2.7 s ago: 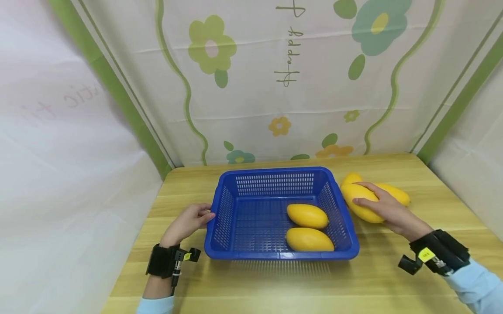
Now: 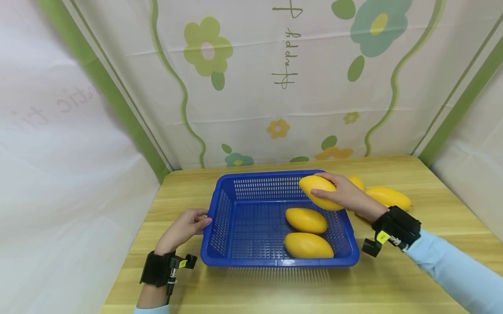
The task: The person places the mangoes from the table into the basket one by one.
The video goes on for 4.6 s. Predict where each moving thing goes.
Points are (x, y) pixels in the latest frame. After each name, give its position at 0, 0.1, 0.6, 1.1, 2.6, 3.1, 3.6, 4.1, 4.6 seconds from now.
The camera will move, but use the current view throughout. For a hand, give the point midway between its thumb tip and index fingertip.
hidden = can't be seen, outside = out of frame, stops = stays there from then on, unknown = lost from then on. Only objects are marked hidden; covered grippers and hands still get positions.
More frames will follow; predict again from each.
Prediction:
yellow mango: (321, 192) (319, 192) (311, 191) (306, 193) (301, 200) stops
right hand: (313, 184) (311, 184) (302, 185) (297, 189) (295, 197) (303, 190) (316, 184) (328, 184) (339, 186)

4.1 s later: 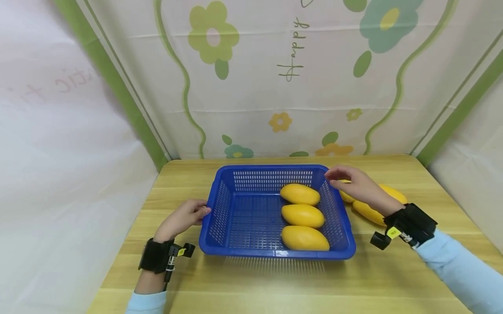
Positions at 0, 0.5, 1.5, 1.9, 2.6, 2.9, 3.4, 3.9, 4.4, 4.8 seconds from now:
yellow mango: (372, 214) (372, 214) (372, 214) (372, 214) (372, 215) (372, 215) (382, 220) (373, 216) (369, 211) (369, 207)
right hand: (329, 179) (339, 183) (364, 193) (370, 202) (358, 210) (358, 209) (363, 210) (358, 205) (356, 198) (354, 195)

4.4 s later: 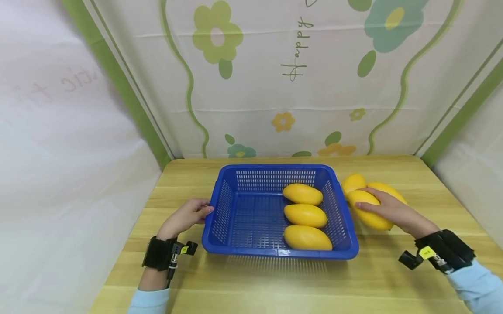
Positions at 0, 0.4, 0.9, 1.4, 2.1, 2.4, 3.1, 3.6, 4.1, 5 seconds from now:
yellow mango: (371, 210) (369, 206) (367, 206) (364, 204) (358, 198) (353, 193) (334, 193) (317, 194) (313, 191) (303, 192)
right hand: (359, 198) (357, 195) (355, 195) (354, 194) (346, 186) (341, 183) (320, 182) (307, 182) (302, 181) (290, 182)

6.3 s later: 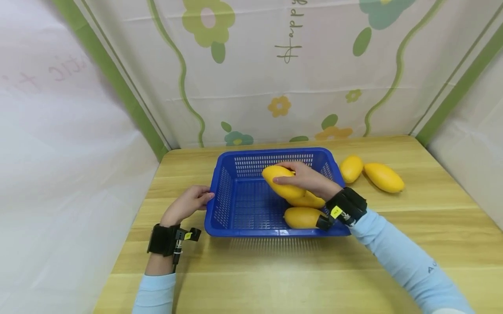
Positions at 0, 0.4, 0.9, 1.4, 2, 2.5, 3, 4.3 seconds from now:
yellow mango: (284, 182) (279, 191) (276, 197) (271, 202) (265, 200) (263, 204) (264, 210) (265, 212)
right hand: (272, 175) (270, 185) (266, 193) (261, 197) (257, 196) (256, 200) (257, 206) (263, 200)

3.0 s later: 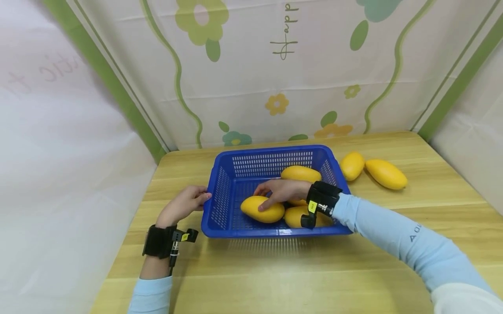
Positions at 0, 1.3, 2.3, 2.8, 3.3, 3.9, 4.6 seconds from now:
right hand: (255, 206) (261, 199) (283, 181) (293, 177) (304, 172) (317, 167) (334, 156)

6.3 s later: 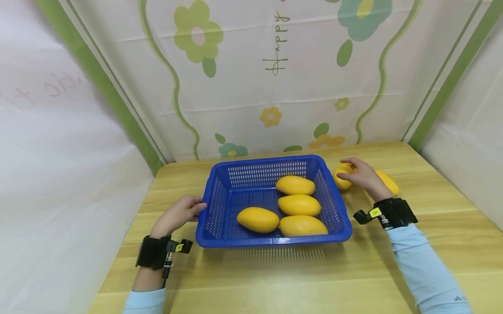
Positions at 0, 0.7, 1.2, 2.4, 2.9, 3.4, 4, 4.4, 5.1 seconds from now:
yellow mango: (343, 176) (342, 177) (344, 177) (346, 171) (349, 169) (351, 167) (351, 164) stops
right hand: (342, 168) (340, 172) (339, 173) (345, 166) (346, 163) (346, 157) (345, 155) (344, 154) (340, 150)

